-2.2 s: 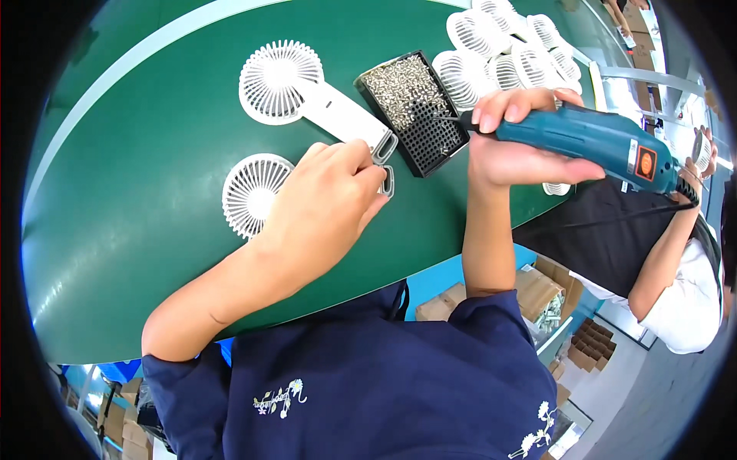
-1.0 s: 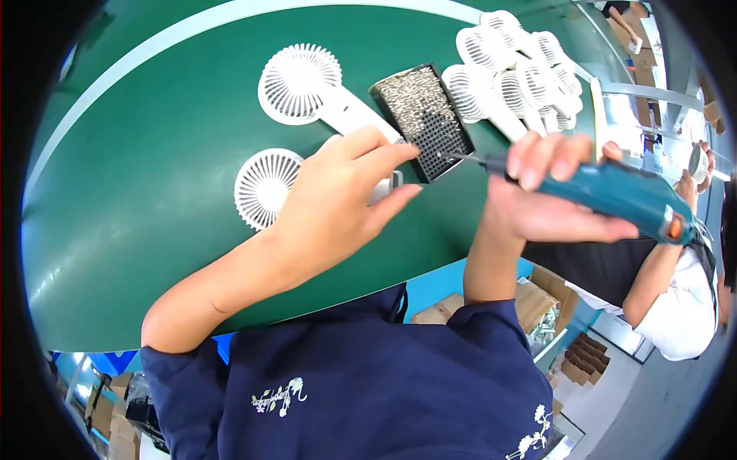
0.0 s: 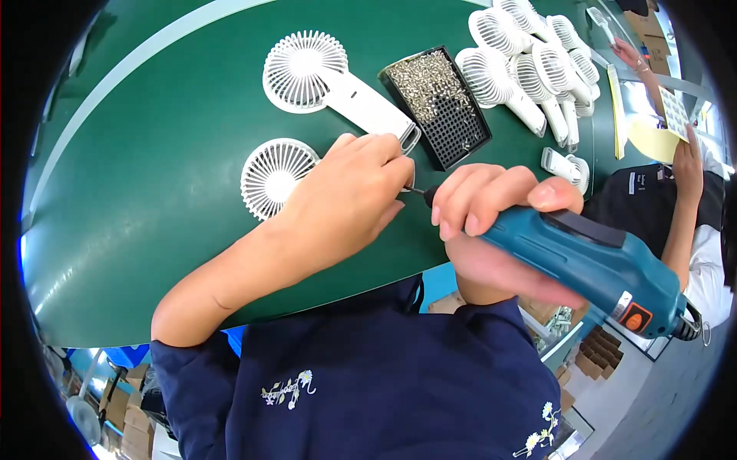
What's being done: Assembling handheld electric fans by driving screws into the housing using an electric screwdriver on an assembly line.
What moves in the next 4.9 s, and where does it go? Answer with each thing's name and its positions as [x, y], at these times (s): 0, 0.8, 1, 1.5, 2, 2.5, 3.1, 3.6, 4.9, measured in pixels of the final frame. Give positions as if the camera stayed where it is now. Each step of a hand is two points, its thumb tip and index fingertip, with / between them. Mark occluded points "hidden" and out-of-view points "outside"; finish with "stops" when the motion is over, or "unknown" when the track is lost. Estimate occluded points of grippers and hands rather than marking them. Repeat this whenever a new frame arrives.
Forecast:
teal electric screwdriver: [564, 255] [598, 240] [563, 234] [524, 226] [518, 228] [533, 236] [533, 222] [536, 221] [603, 175]
pair of white handheld fans: [320, 132] [340, 121] [317, 135] [356, 112] [588, 147] [608, 161] [598, 132] stops
left hand: [392, 204]/[399, 188] [341, 192]/[358, 135] [313, 205]/[321, 155] [369, 176]/[393, 133] [607, 160]/[597, 129] [598, 155]/[606, 134] unknown
right hand: [569, 326]/[543, 195] [614, 278]/[615, 209] [572, 254]/[559, 209] [527, 237]/[521, 211] [520, 241]/[518, 212] [535, 233]/[528, 205] [553, 231]/[534, 199] [561, 220]/[539, 198] [630, 224]/[606, 121]

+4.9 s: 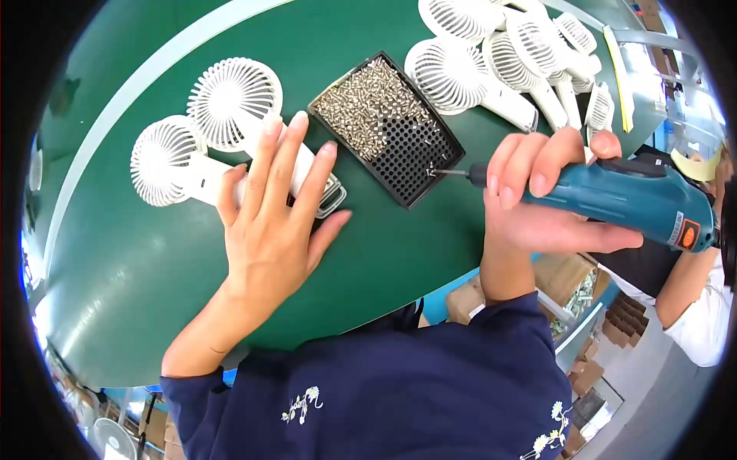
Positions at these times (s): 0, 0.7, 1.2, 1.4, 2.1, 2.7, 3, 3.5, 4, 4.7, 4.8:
teal electric screwdriver: [605, 198] [600, 231] [564, 272] [535, 269] [581, 168] [573, 218] [564, 208] [576, 192] [589, 216] [544, 323] [527, 327]
pair of white handheld fans: [230, 149] [242, 168] [233, 170] [233, 167] [235, 163] [232, 163] [232, 163] [231, 165] [230, 171] [221, 189] [217, 188]
left hand: [326, 211]/[325, 147] [381, 241]/[384, 222] [356, 209]/[359, 189] [352, 200]/[352, 183] [353, 191]/[346, 189] [368, 197]/[368, 172] [365, 202]/[359, 195] [367, 210]/[358, 201] [372, 226]/[362, 219] [342, 224]/[343, 203] [340, 219]/[339, 202]
right hand: [637, 254]/[608, 128] [658, 292]/[653, 180] [597, 356]/[587, 210] [575, 352]/[526, 190] [640, 262]/[601, 91] [651, 309]/[624, 147] [645, 291]/[599, 135] [652, 257]/[613, 121] [656, 268]/[641, 158] [568, 375]/[520, 258] [551, 381]/[474, 253]

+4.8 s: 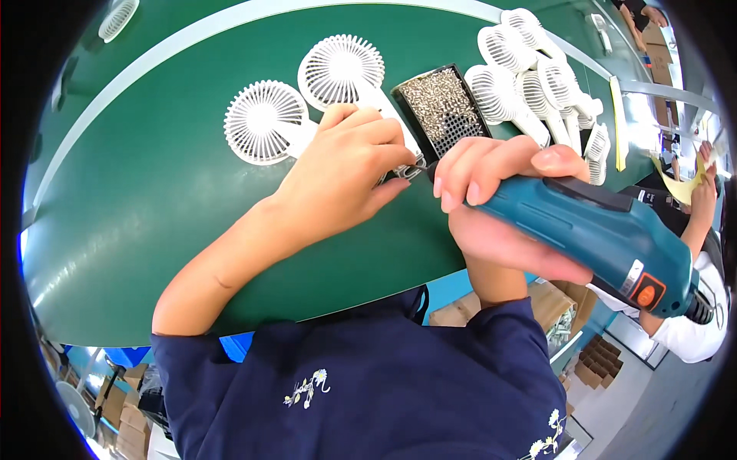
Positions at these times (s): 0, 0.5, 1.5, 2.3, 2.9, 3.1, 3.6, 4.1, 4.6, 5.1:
teal electric screwdriver: [576, 230] [556, 226] [586, 132] [581, 216] [553, 230] [553, 251] [591, 139] [605, 177] [577, 253] [552, 273]
pair of white handheld fans: [322, 115] [320, 112] [343, 128] [341, 128] [342, 127] [342, 126] [344, 131] [344, 128] [340, 136] [338, 136]
left hand: [398, 185]/[403, 169] [384, 189]/[409, 156] [367, 201]/[386, 168] [404, 213]/[408, 200] [392, 210]/[392, 195] [390, 215]/[396, 193] [380, 211]/[380, 190] [395, 200]/[408, 168] [405, 222]/[413, 207] [395, 215]/[399, 206]
right hand: [586, 301]/[556, 160] [576, 258]/[543, 168] [617, 198]/[569, 78] [629, 281]/[606, 168] [587, 297]/[547, 160] [572, 312]/[528, 191] [627, 204]/[591, 89] [646, 241]/[627, 119] [612, 318]/[595, 205] [552, 339]/[515, 217]

